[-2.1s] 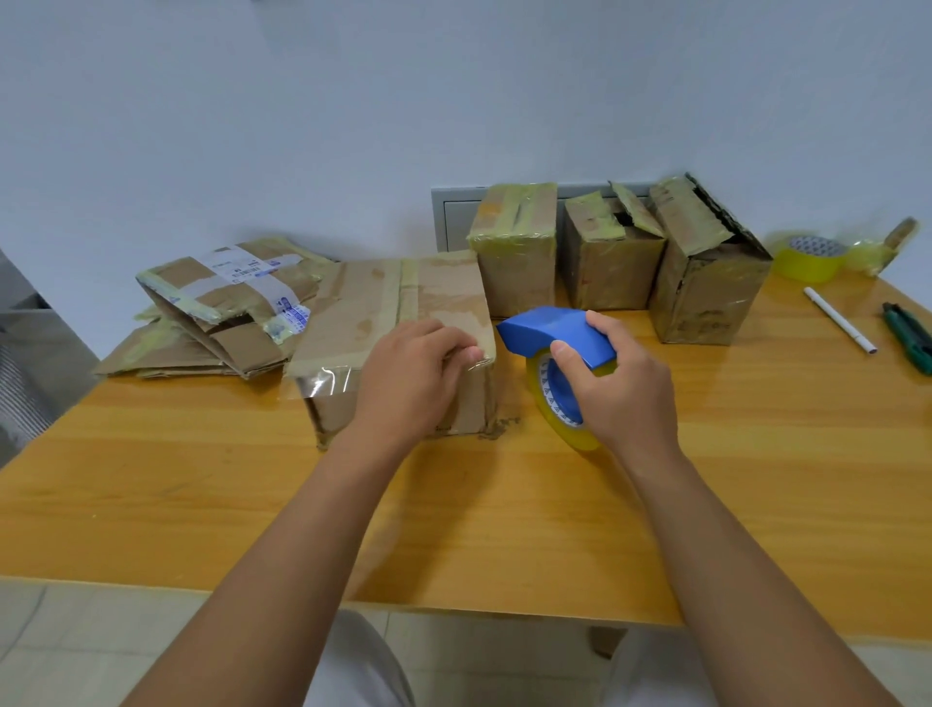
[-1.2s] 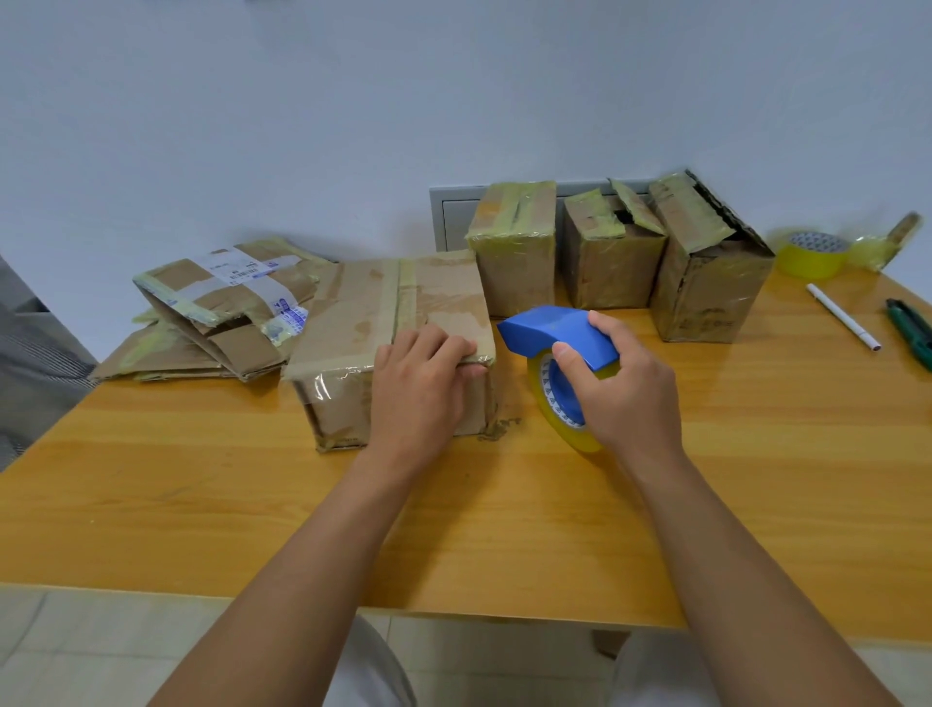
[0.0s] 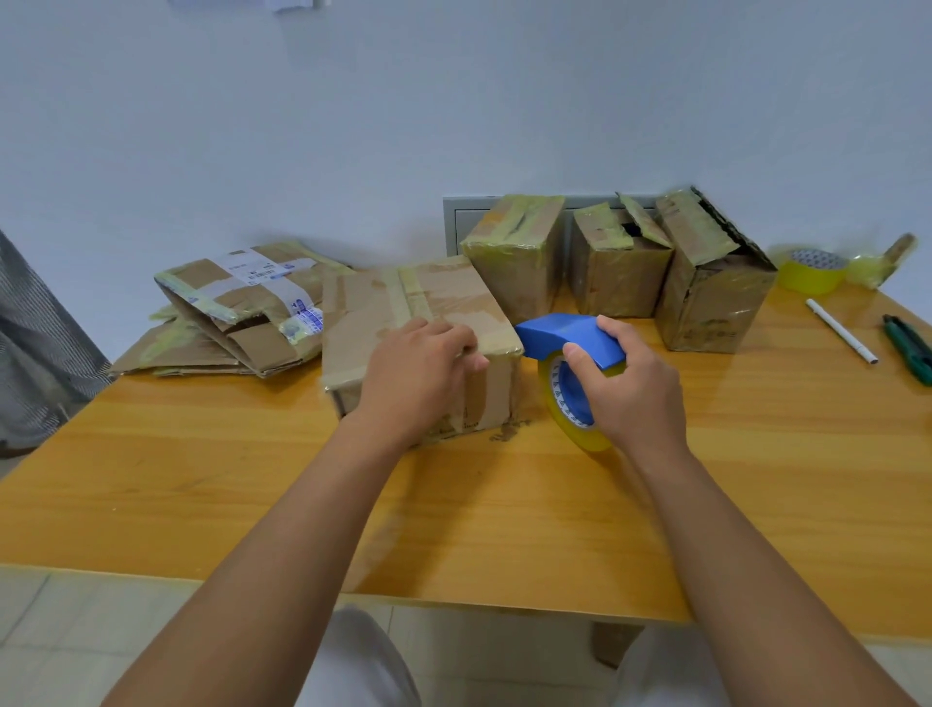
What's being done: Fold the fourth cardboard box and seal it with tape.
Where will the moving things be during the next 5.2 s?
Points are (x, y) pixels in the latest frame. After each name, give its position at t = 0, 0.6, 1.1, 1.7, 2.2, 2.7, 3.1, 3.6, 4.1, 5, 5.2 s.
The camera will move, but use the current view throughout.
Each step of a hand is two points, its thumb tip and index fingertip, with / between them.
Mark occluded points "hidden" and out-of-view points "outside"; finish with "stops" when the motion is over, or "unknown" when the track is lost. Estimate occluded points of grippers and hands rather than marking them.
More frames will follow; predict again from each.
taped brown cardboard box: (419, 343) (419, 346) (420, 347) (407, 356) (406, 362) (403, 362) (402, 362) (404, 363) (405, 362) (419, 389) (437, 396)
blue tape dispenser with roll: (577, 372) (577, 371) (578, 350) (426, 281) (427, 283) (429, 284) (429, 284) (428, 283) (429, 279) (617, 277) (624, 278)
left hand: (485, 350)/(471, 341) (443, 369)/(444, 332) (420, 363)/(415, 354) (395, 378)/(393, 363) (360, 390)/(369, 354) (342, 395)/(352, 357) (339, 392)/(355, 356) (337, 392)/(353, 357) (344, 384)/(361, 354) (406, 420)/(429, 374) (526, 430)/(492, 357)
right hand: (574, 345)/(600, 318) (575, 345)/(601, 320) (567, 333)/(602, 300) (432, 259)/(466, 223) (426, 239)/(453, 211) (431, 237)/(455, 209) (431, 237)/(455, 212) (431, 238)/(455, 210) (434, 241)/(460, 211) (647, 240)/(674, 202) (654, 241)/(689, 197)

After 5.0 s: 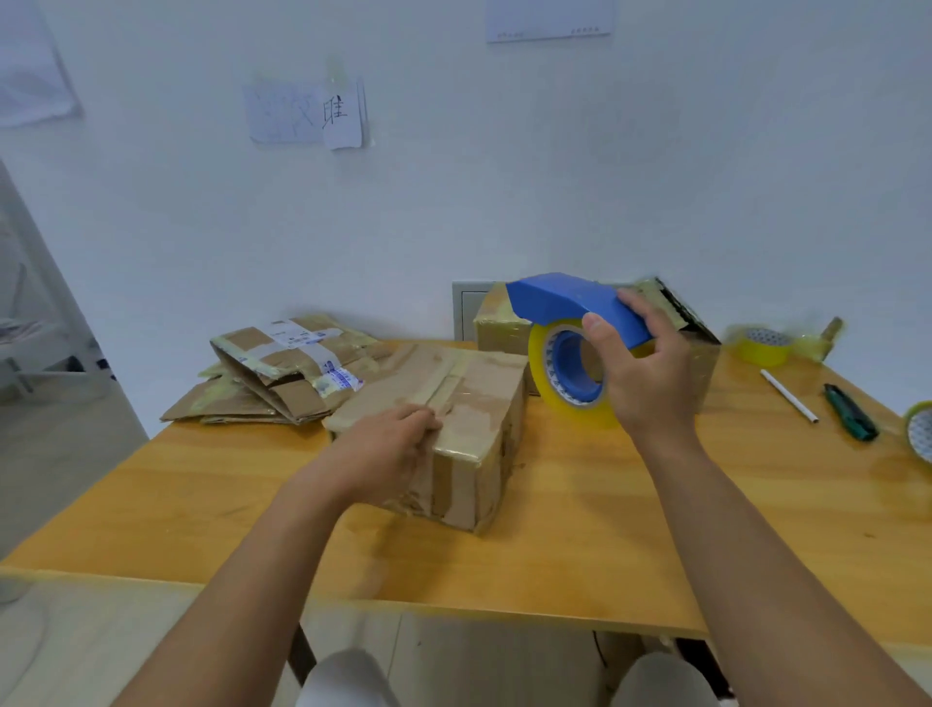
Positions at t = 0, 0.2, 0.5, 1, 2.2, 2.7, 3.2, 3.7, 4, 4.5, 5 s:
taped brown cardboard box: (434, 426) (448, 431) (463, 440) (450, 438) (425, 418) (420, 417) stops
blue tape dispenser with roll: (578, 341) (581, 341) (601, 351) (561, 323) (461, 365) (466, 363) (476, 366) (461, 383) (499, 381) (493, 385) (490, 403)
left hand: (423, 451)/(441, 416) (517, 458)/(491, 404) (511, 465)/(495, 438) (574, 435)/(498, 411) (371, 431)/(390, 404) (374, 380)/(382, 371) (402, 360)/(414, 372) (377, 386)/(382, 382) (325, 390)/(330, 392) (340, 404)/(332, 425) (344, 412)/(334, 439)
right hand: (594, 316)/(614, 292) (596, 316)/(620, 290) (619, 323)/(641, 296) (579, 298)/(601, 268) (474, 344)/(484, 312) (482, 331)/(482, 302) (501, 344)/(499, 311) (477, 360)/(472, 324) (505, 343)/(492, 317) (483, 347)/(475, 324) (481, 371)/(475, 345)

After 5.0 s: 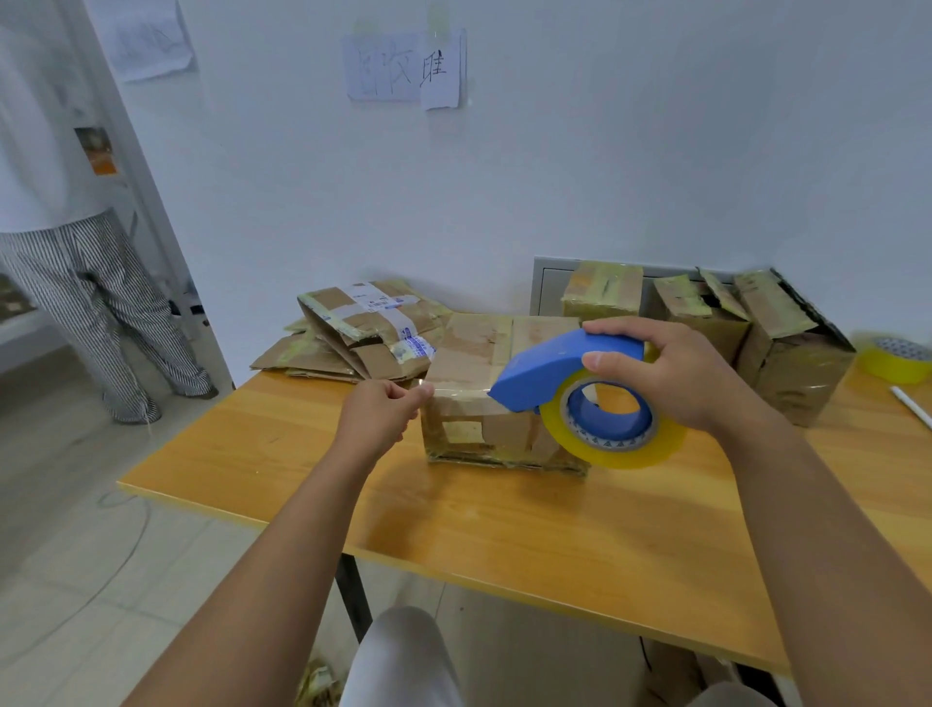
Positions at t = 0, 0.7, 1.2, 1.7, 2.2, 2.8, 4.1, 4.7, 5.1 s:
taped brown cardboard box: (501, 394) (504, 392) (506, 392) (502, 385) (493, 378) (509, 372) stops
blue tape dispenser with roll: (593, 391) (593, 394) (589, 358) (574, 361) (622, 358) (654, 388) (651, 403) (702, 421) (700, 424)
left hand: (429, 381)/(417, 406) (489, 433)/(460, 391) (487, 413)/(463, 397) (472, 402)/(463, 372) (469, 396)/(463, 378) (526, 417)/(508, 379) (566, 415)/(543, 383) (558, 414)/(541, 386) (584, 419)/(537, 394)
right hand: (588, 355)/(580, 327) (589, 356)/(581, 327) (577, 327)/(563, 297) (563, 330)/(555, 300) (608, 311)/(594, 296) (656, 363)/(643, 336) (663, 379)/(655, 351) (728, 410)/(709, 371) (713, 410)/(707, 375)

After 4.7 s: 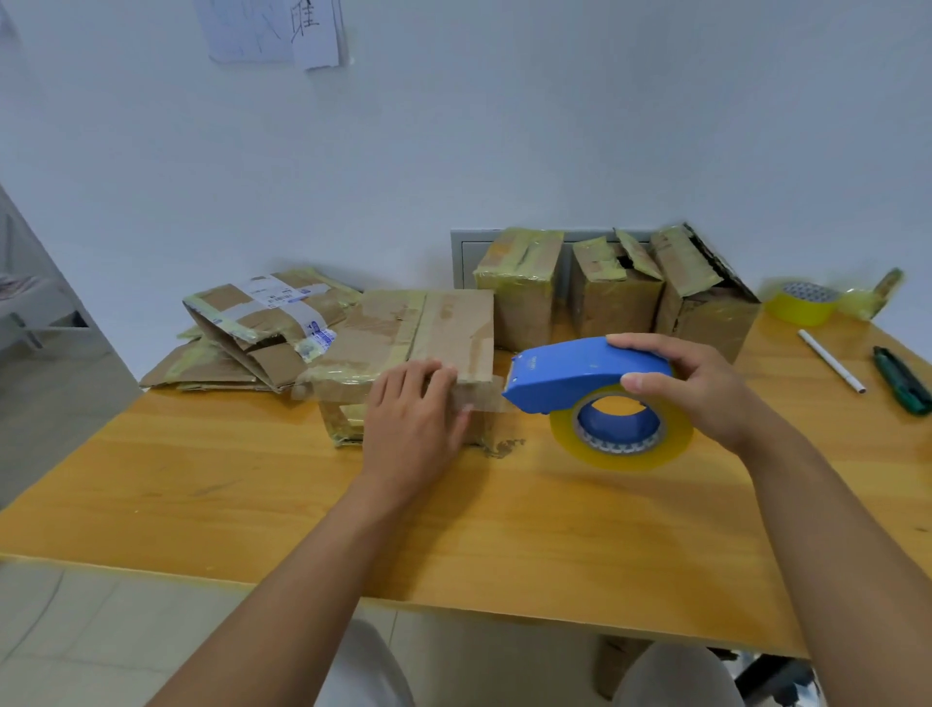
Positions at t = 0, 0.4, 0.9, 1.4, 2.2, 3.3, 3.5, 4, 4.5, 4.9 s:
blue tape dispenser with roll: (601, 398) (601, 400) (578, 415) (577, 411) (584, 403) (554, 382) stops
left hand: (464, 404)/(445, 376) (495, 404)/(443, 385) (466, 410)/(439, 373) (455, 426)/(441, 376) (472, 369)/(444, 384) (483, 392)/(452, 383) (485, 395)/(450, 386) (465, 376)/(454, 377) (476, 392)/(447, 378) (481, 391)/(452, 376)
right hand: (625, 384)/(605, 344) (613, 384)/(605, 347) (590, 407)/(582, 364) (573, 407)/(557, 366) (567, 374)/(568, 343) (552, 376)/(585, 350) stops

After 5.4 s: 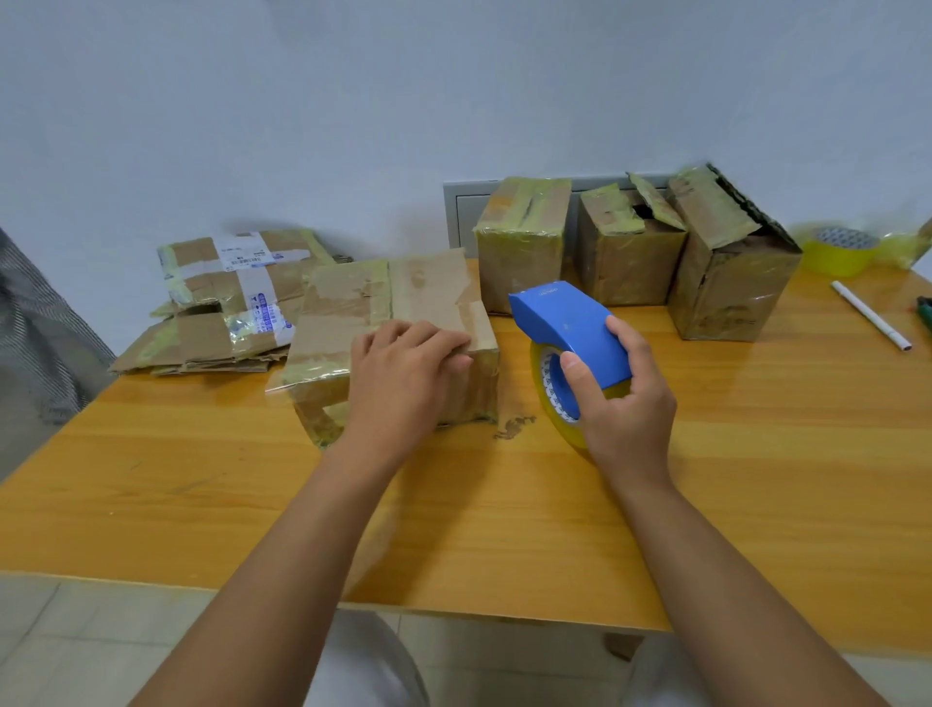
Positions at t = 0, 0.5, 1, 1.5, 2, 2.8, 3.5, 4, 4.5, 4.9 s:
taped brown cardboard box: (393, 341) (394, 340) (394, 342) (398, 337) (412, 337) (417, 337) (419, 332) (416, 336) (418, 335) (410, 334)
blue tape dispenser with roll: (574, 357) (574, 356) (575, 357) (575, 356) (575, 357) (582, 355) (582, 355) (546, 358) (517, 369) (548, 336)
left hand: (469, 348)/(462, 340) (449, 376)/(459, 338) (435, 356)/(449, 346) (436, 367)/(425, 346) (447, 338)/(449, 315) (434, 355)/(407, 355) (450, 354)/(438, 334) (423, 373)/(414, 353) (417, 378)/(417, 356) (412, 375)/(411, 357)
right hand: (576, 355)/(608, 319) (578, 356)/(610, 318) (577, 355)/(610, 318) (578, 355)/(609, 318) (576, 356)/(610, 320) (585, 353)/(622, 316) (594, 373)/(631, 325) (559, 373)/(591, 323) (531, 387)/(563, 336) (578, 357)/(610, 313)

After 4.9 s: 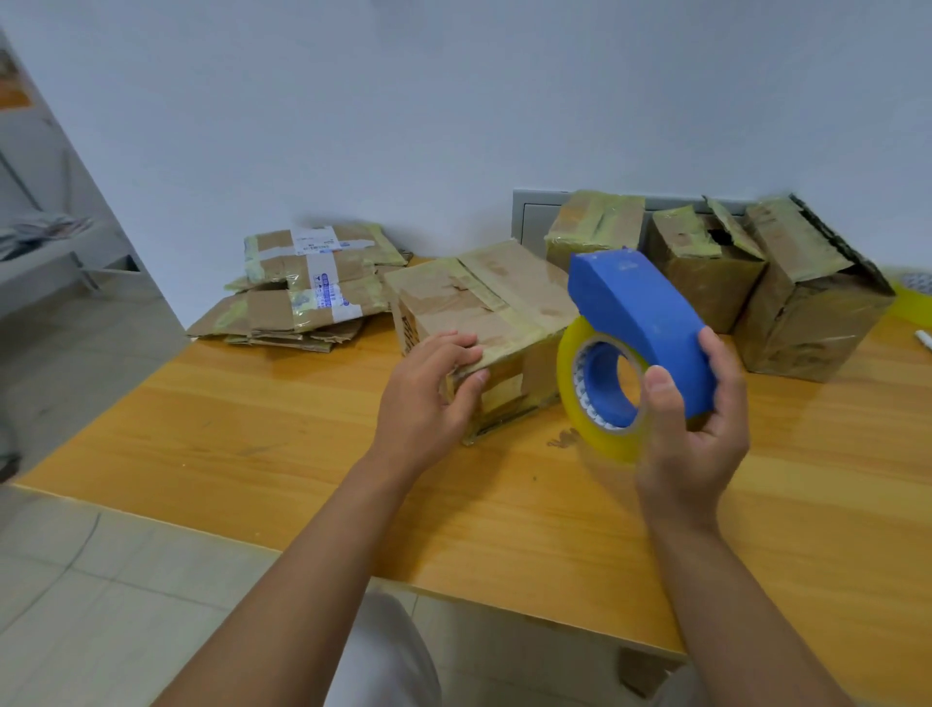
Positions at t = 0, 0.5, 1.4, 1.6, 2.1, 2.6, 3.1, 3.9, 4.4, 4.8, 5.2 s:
taped brown cardboard box: (484, 332) (476, 338) (472, 344) (472, 345) (468, 346) (467, 346) (468, 345) (463, 346) (465, 346) stops
blue tape dispenser with roll: (631, 350) (555, 272) (511, 262) stops
left hand: (482, 372)/(481, 355) (481, 372)/(482, 349) (465, 378)/(471, 349) (463, 376)/(471, 348) (457, 373)/(471, 343) (453, 366)/(468, 339) (448, 340)/(460, 341) (457, 373)/(458, 341) (458, 371)/(458, 343) (473, 366)/(462, 349) (483, 366)/(463, 350)
right hand: (662, 374)/(698, 335) (587, 278)/(622, 234) (529, 242)/(554, 209) stops

